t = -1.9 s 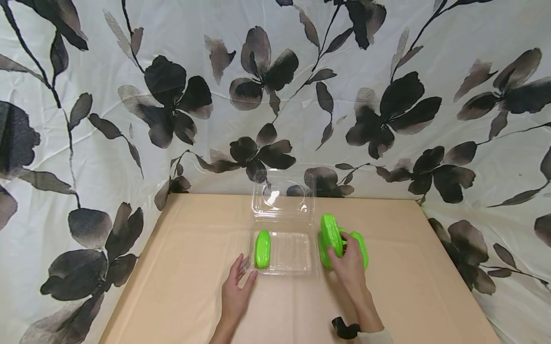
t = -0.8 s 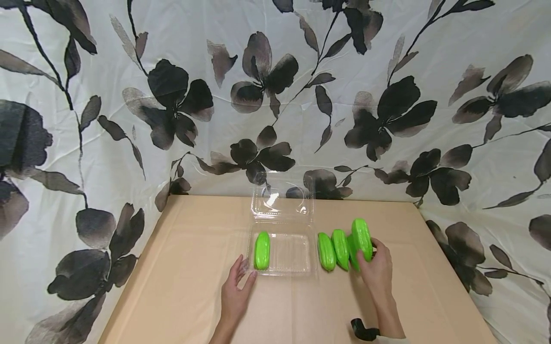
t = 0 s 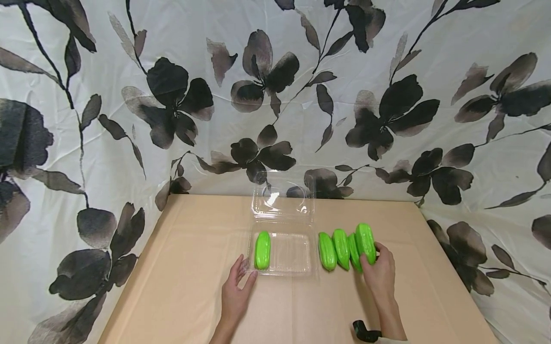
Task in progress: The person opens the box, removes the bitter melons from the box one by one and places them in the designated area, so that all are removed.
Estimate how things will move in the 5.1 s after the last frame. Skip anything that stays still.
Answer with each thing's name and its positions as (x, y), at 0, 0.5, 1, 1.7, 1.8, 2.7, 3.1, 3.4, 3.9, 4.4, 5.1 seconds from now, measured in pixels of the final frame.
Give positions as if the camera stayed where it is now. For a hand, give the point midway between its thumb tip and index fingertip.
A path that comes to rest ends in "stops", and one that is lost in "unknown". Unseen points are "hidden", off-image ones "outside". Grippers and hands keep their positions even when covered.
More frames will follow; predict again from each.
green bitter melon: (366, 243) (366, 242) (362, 238) (376, 242) (376, 243) (373, 249) stops
right hand: (371, 251) (370, 250) (367, 246) (382, 251) (382, 252) stops

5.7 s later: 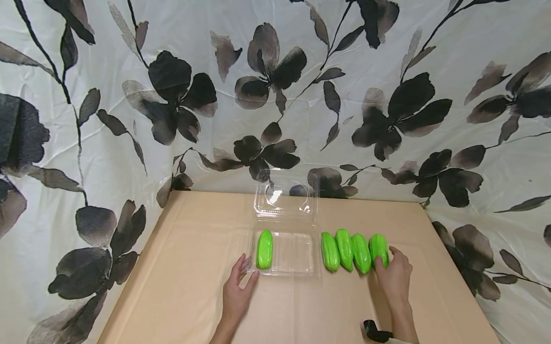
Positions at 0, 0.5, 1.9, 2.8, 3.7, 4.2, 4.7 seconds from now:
right hand: (387, 255) (385, 252) (371, 254) (365, 256) (363, 254) (357, 245) (333, 241)

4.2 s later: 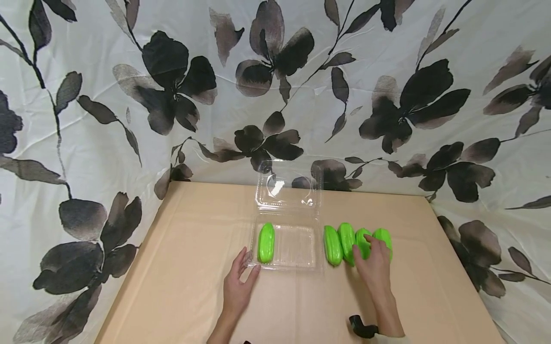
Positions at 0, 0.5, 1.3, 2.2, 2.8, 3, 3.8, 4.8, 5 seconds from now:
right hand: (360, 243) (336, 238) (296, 239) (281, 242) (276, 242) (276, 243) (275, 244) (263, 244) (263, 244)

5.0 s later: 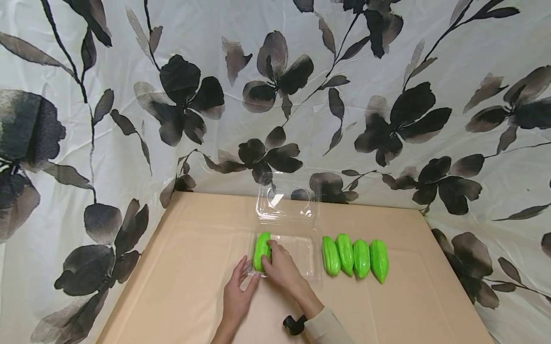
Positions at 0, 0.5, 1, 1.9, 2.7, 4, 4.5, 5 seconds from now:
green bitter melon: (263, 251) (266, 251) (266, 250) (270, 250) (270, 244) (317, 230) (338, 231) (367, 234)
right hand: (264, 250) (263, 250) (265, 251) (270, 252) (272, 248) (319, 235) (341, 236) (373, 239)

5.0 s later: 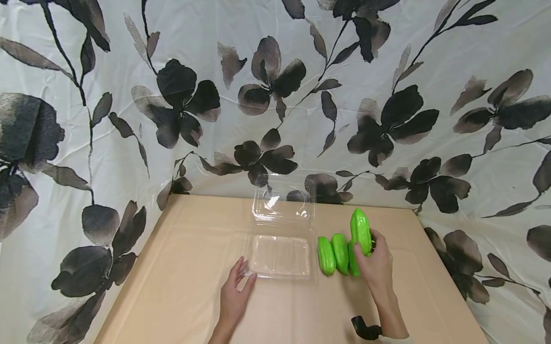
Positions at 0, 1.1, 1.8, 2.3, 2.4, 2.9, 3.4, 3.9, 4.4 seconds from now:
green bitter melon: (361, 232) (381, 245) (372, 250) stops
right hand: (366, 238) (386, 251) (378, 255) stops

